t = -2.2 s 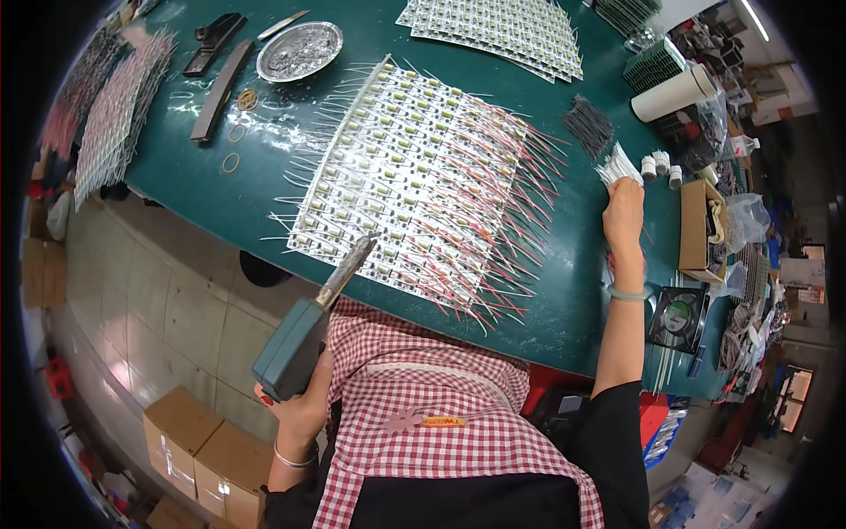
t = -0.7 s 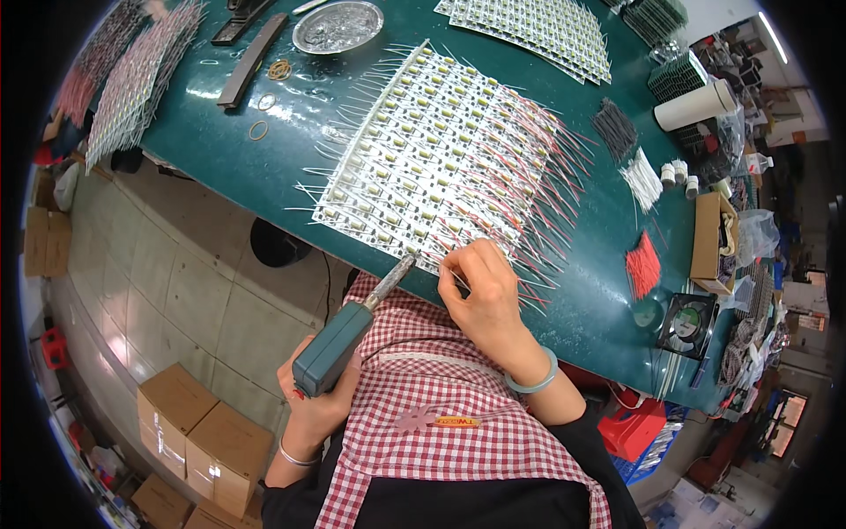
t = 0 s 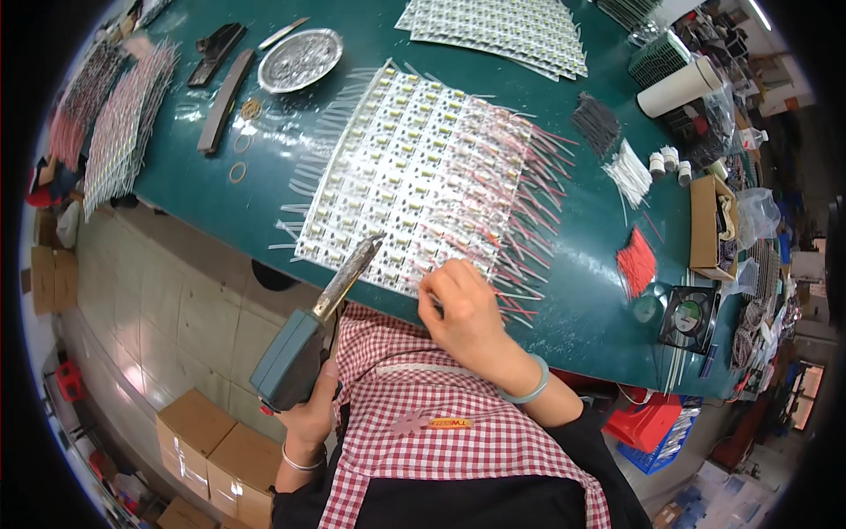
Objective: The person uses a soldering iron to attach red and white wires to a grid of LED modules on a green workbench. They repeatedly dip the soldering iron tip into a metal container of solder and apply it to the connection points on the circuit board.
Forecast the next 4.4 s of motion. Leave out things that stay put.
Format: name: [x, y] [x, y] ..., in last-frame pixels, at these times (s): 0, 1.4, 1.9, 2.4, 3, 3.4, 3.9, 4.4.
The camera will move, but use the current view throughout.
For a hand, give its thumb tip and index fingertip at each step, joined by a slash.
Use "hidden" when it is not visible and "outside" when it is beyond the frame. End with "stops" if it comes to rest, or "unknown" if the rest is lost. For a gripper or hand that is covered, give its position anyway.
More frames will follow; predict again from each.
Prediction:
dark green soldering gun: [301, 346] [209, 127] [232, 126] [261, 140] [287, 141] [304, 128] [374, 136] [396, 144]
small bunch of black wires: hidden [598, 127] [597, 125] [593, 125] [516, 126] [521, 102] [470, 110] [467, 115]
left hand: [322, 364]/[305, 344] [247, 145]/[230, 137] [273, 148]/[252, 133] [294, 159]/[276, 146] [323, 165]/[304, 147] [340, 152]/[315, 123] [396, 164]/[375, 138] [412, 164]/[400, 160]
right hand: [425, 294]/[430, 291] [598, 131]/[600, 128] [599, 131]/[601, 125] [597, 133]/[597, 127] [538, 138]/[537, 135] [533, 119]/[527, 111] [490, 127]/[477, 109] [487, 133]/[476, 114]

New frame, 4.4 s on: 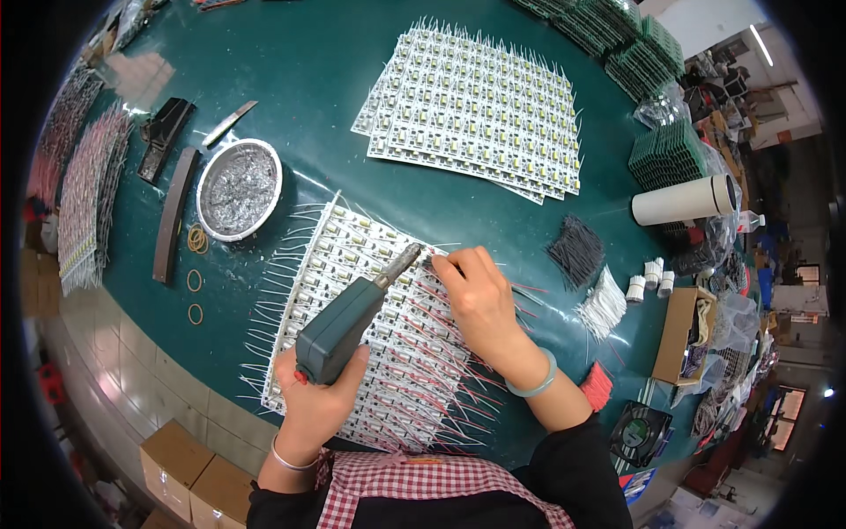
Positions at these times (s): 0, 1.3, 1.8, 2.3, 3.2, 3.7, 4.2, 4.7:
dark green soldering gun: [348, 321] [322, 315] [323, 318] [319, 317] [324, 313] [310, 310] [308, 315] [314, 317]
small bunch of black wires: [431, 259] [468, 254] [441, 274] [480, 271] [482, 255] [424, 274] [435, 271] [439, 267]
left hand: [363, 350]/[351, 340] [343, 346]/[329, 331] [345, 347]/[332, 332] [344, 348]/[328, 333] [345, 344]/[332, 326] [328, 336]/[312, 326] [334, 344]/[319, 326] [339, 347]/[325, 327]
right hand: [451, 281]/[441, 260] [497, 273]/[476, 255] [456, 307]/[444, 284] [497, 307]/[482, 279] [507, 268]/[494, 252] [448, 293]/[431, 275] [454, 301]/[441, 279] [453, 299]/[445, 275]

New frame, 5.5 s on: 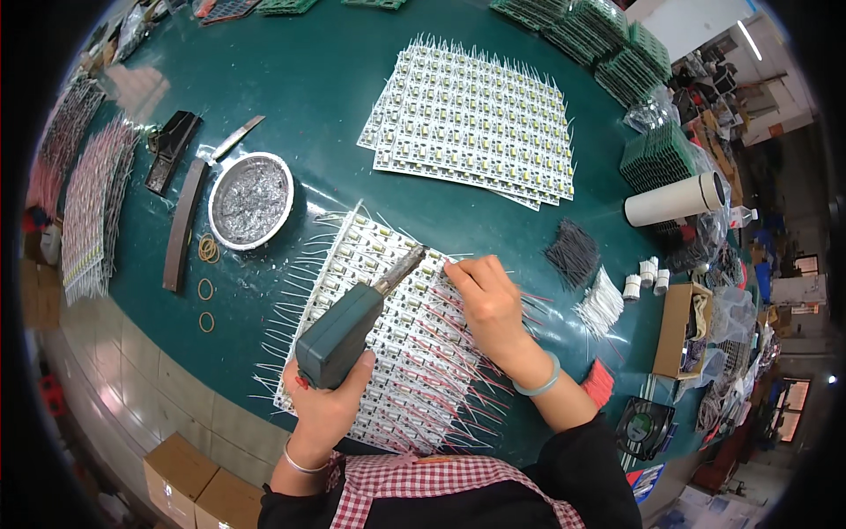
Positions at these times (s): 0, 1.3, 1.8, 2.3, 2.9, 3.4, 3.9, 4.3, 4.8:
dark green soldering gun: [348, 325] [384, 332] [388, 332] [207, 302] [378, 328] [382, 330] [212, 290] [253, 320] [291, 314]
left hand: [369, 356]/[352, 336] [389, 355]/[376, 355] [391, 355]/[379, 355] [253, 318]/[230, 300] [388, 352]/[376, 338] [389, 353]/[376, 346] [243, 304]/[223, 292] [296, 346]/[279, 325] [326, 350]/[316, 323]

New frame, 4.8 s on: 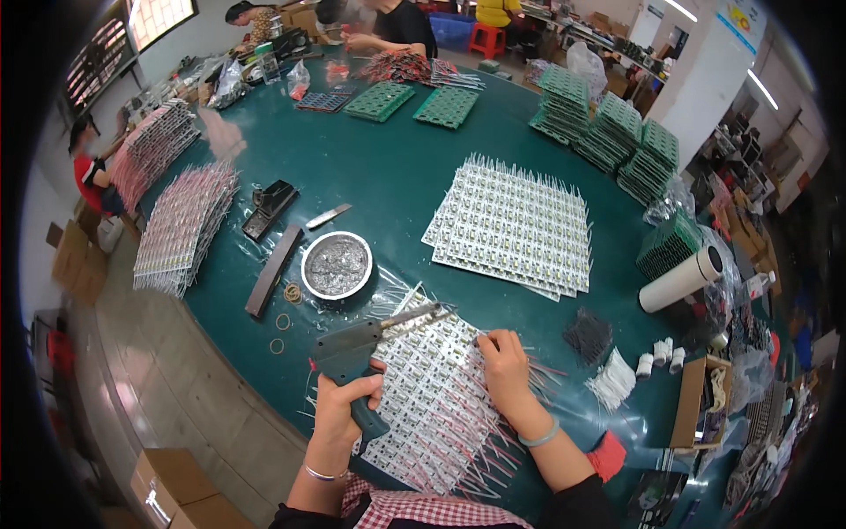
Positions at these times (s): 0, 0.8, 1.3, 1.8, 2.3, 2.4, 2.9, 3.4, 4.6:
dark green soldering gun: [356, 346] [388, 342] [375, 359] [403, 370] [409, 371] [410, 371] [413, 373] [421, 375] [405, 382]
left hand: [377, 377]/[373, 358] [412, 378]/[401, 347] [399, 389]/[384, 362] [415, 395]/[406, 376] [421, 392]/[411, 382] [422, 392]/[412, 382] [422, 394]/[413, 386] [424, 393]/[416, 385] [414, 403]/[405, 388]

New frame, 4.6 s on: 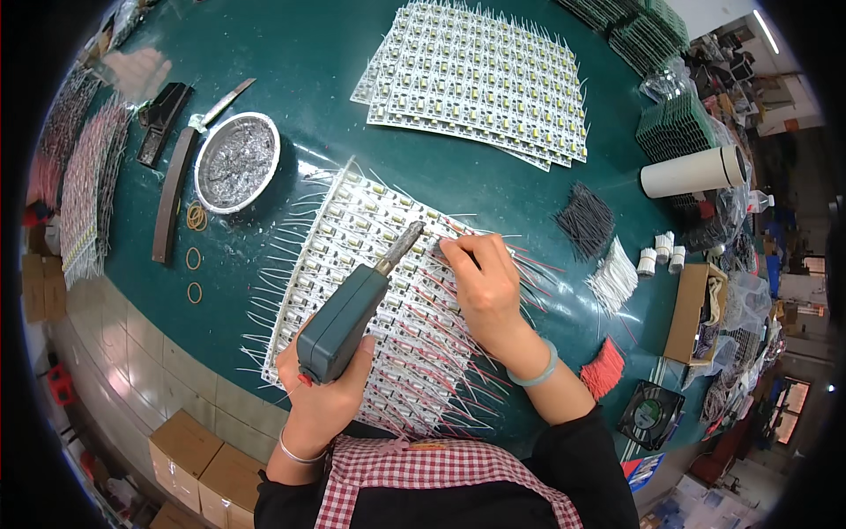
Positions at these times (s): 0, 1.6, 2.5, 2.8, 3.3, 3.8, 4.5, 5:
dark green soldering gun: [350, 313] [360, 319] [347, 320] [169, 264] [297, 315] [351, 335] stops
small bunch of black wires: [440, 242] hidden [436, 244] [436, 244] [440, 262] [437, 263] [432, 264] [430, 265]
left hand: [367, 340]/[352, 322] [370, 343]/[357, 328] [355, 343]/[333, 325] [214, 289]/[195, 273] [329, 348]/[303, 323] [361, 361]/[350, 343] stops

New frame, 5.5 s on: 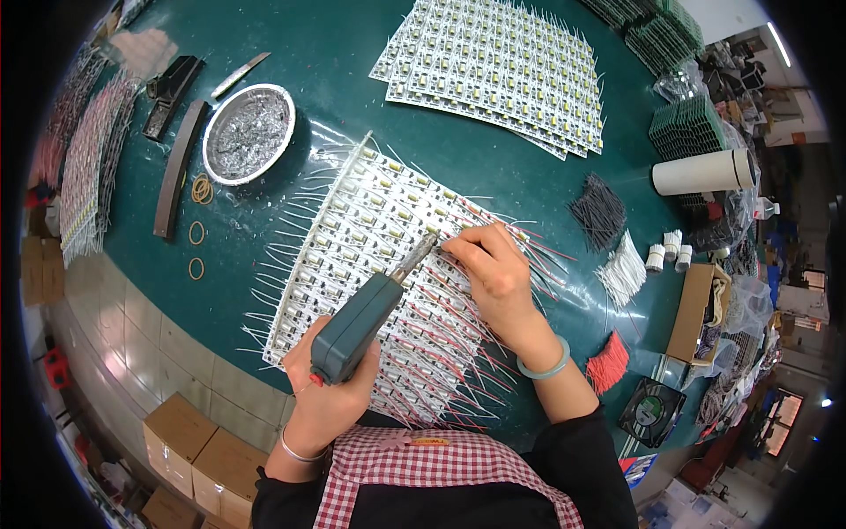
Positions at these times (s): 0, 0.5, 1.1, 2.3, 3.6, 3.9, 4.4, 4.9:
dark green soldering gun: [365, 317] [359, 325] [335, 326] [350, 337] [354, 340] [361, 338] [368, 341] [329, 335]
small bunch of black wires: [443, 245] [444, 244] [481, 263] [437, 260] stops
left hand: [372, 342]/[362, 333] [371, 347]/[362, 336] [361, 353]/[344, 336] [360, 362]/[350, 346] [364, 365]/[353, 348] [367, 360]/[356, 350] [369, 361]/[358, 358] [359, 369]/[338, 345]
right hand: [463, 257]/[453, 245] [470, 262]/[453, 245] [502, 281]/[490, 263] [460, 283]/[445, 262] stops

